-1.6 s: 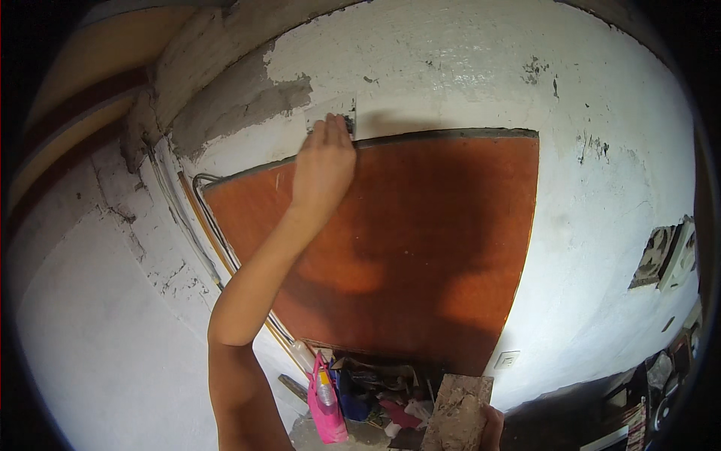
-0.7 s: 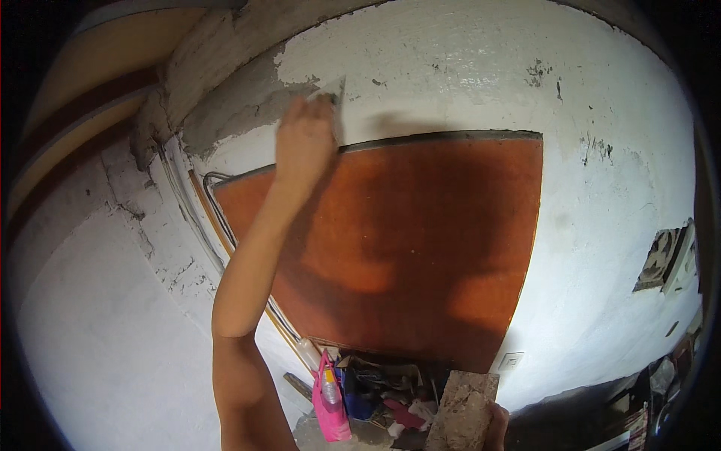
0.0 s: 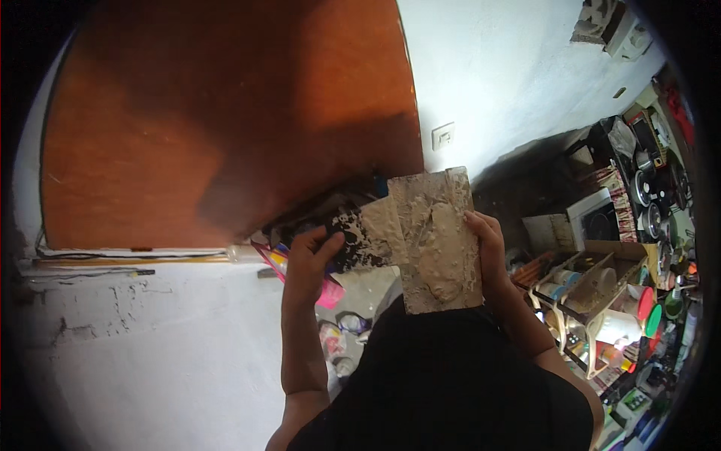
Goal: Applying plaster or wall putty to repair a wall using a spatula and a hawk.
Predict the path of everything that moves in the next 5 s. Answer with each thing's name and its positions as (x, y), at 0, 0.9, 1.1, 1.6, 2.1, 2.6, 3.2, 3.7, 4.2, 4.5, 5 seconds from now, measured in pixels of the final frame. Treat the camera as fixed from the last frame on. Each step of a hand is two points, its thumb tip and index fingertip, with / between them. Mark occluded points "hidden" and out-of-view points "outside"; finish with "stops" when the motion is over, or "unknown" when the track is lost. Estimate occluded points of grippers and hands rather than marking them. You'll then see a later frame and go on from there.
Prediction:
black putty spatula: (364, 237) (359, 216) (350, 216) (377, 212) (365, 221) (380, 224) (329, 207) hidden hidden hidden hidden
left hand: (341, 230)/(348, 233) (322, 212)/(334, 207) (326, 216)/(335, 213) (350, 204)/(357, 207) (340, 213)/(348, 212) (357, 213)/(360, 214) (295, 220)/(298, 207) unknown
right hand: (468, 212)/(448, 221) (457, 210)/(439, 222) (457, 212)/(438, 220) (450, 218)/(430, 227) (454, 212)/(434, 220) (454, 211)/(434, 219) (459, 204)/(441, 213) (461, 203)/(445, 212) (459, 199)/(439, 206) (456, 199)/(437, 205) (452, 198)/(431, 203)

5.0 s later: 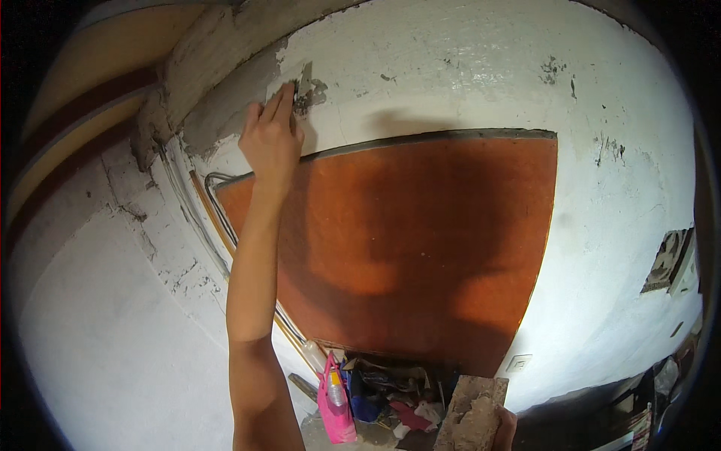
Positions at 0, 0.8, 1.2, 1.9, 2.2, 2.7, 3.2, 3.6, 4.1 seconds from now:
black putty spatula: (293, 90) (297, 86) (301, 84) (305, 122) (307, 125) (430, 362) (447, 414) (435, 413) (431, 421)
rectangular plaster hawk: (473, 415) (487, 413) (489, 414) (487, 413) (483, 418) stops
left hand: (291, 122)/(297, 94) (323, 102)/(319, 90) (301, 101)/(296, 81) (301, 146)/(304, 119) (296, 144)/(300, 119) (423, 350)/(422, 347) (435, 404)/(434, 404) (428, 406)/(428, 405) (425, 407)/(423, 412)
right hand: (499, 399)/(483, 399) (518, 393)/(500, 393) (515, 398)/(497, 396) (511, 399)/(493, 397) (511, 408)/(495, 406) (511, 410)/(495, 413) (509, 407)/(493, 410) (511, 405)/(492, 402) (511, 405)/(496, 400)

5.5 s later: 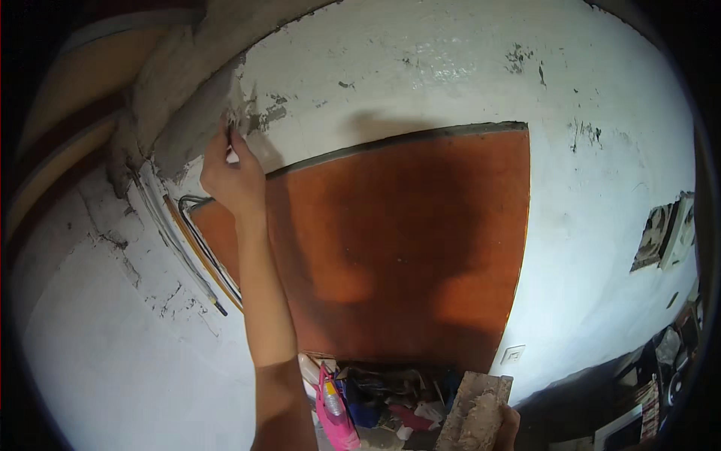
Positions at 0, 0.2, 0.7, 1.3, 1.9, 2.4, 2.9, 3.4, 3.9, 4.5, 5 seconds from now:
black putty spatula: (235, 110) (275, 131) (270, 134) (266, 124) (285, 175) (434, 393) (441, 426) (439, 415) (444, 418) (442, 393) (437, 408)
left hand: (234, 136)/(227, 126) (273, 154)/(275, 126) (263, 158)/(269, 125) (264, 157)/(266, 128) (284, 214)/(285, 191) (419, 385)/(422, 379) (428, 421)/(429, 422) (426, 412)/(429, 409) (424, 413)/(430, 408) (420, 399)/(424, 392) (422, 410)/(415, 396)
right hand: (499, 397)/(482, 399) (499, 393)/(482, 396) (498, 393)/(481, 396) (497, 395)/(480, 399) (511, 402)/(495, 404) (512, 409)/(497, 412) (516, 405)/(499, 407) (513, 406)/(496, 404) (512, 404)/(496, 406) stops

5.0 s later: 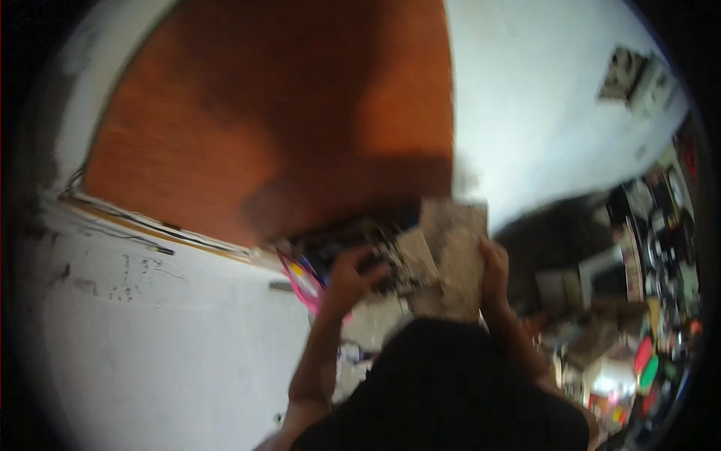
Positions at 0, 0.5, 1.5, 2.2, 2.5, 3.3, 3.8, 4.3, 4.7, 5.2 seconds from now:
black putty spatula: (403, 262) (402, 284) (371, 239) (92, 57) (64, 75) (76, 83) (77, 59) hidden (80, 57) (96, 90)
left hand: (387, 269)/(375, 253) (388, 272)/(389, 256) (341, 245)/(346, 219) (109, 77)/(91, 58) (82, 97)/(66, 75) (93, 106)/(77, 82) (94, 82)/(80, 59) (103, 61)/(92, 38) (91, 91)/(79, 68) (98, 121)/(86, 90)
right hand: (483, 241)/(467, 246) (479, 242)/(460, 246) (479, 244)/(464, 250) (472, 235)/(456, 239) (481, 232)/(466, 236) (471, 230)/(456, 232) stops

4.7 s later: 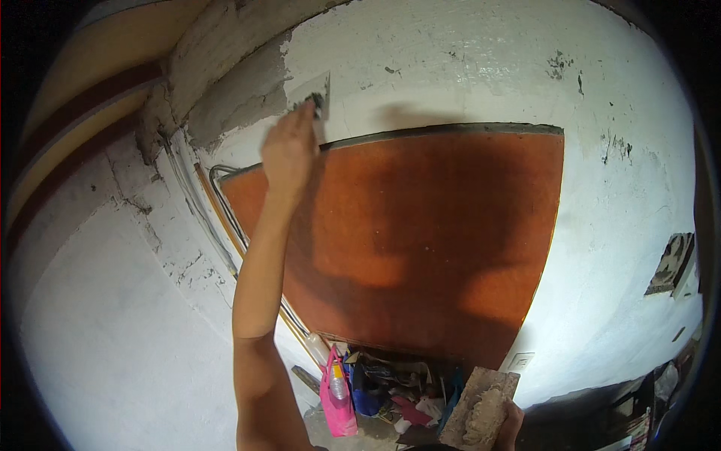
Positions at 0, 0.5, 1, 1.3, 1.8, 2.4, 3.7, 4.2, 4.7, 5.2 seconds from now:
black putty spatula: (311, 98) (307, 138) (295, 97) (337, 117) (348, 80) (385, 113) (439, 399) (455, 411) (445, 417) (448, 419)
rectangular plaster hawk: (479, 409) (475, 407) (478, 409) (481, 413) (480, 416) (480, 420) (480, 426) stops
left hand: (303, 135)/(307, 108) (292, 160)/(302, 131) (300, 139)/(306, 109) (329, 144)/(339, 114) (351, 126)/(355, 98) (381, 133)/(387, 106) (431, 379)/(428, 377) (449, 395)/(441, 403) (441, 401)/(436, 406) (441, 402)/(433, 407)
right hand: (508, 400)/(496, 401) (505, 399)/(493, 398) (506, 401)/(492, 397) (512, 406)/(500, 400) (508, 407)/(493, 404) (507, 413)/(493, 411) (511, 416)/(496, 417) stops

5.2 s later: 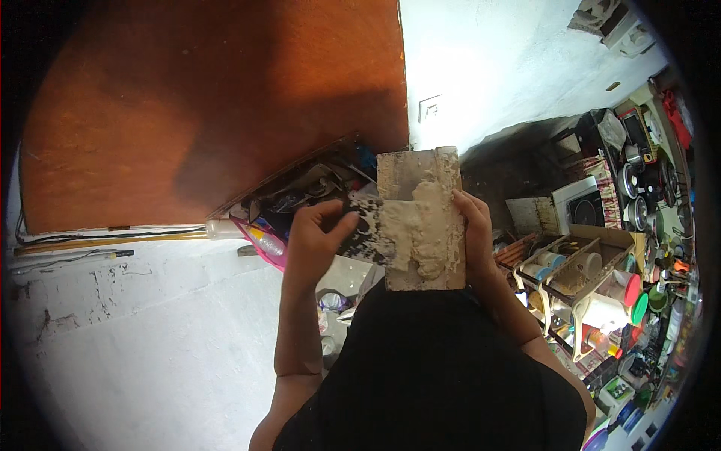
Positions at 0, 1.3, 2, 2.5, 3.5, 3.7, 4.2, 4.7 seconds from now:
rectangular plaster hawk: (422, 219) (425, 197) (432, 194) (439, 199) (442, 194) stops
right hand: (456, 191)/(434, 199) (460, 175)/(440, 179) (460, 171)/(441, 176) (471, 174)/(450, 173) (475, 173)/(450, 166) (475, 173)/(451, 167) unknown

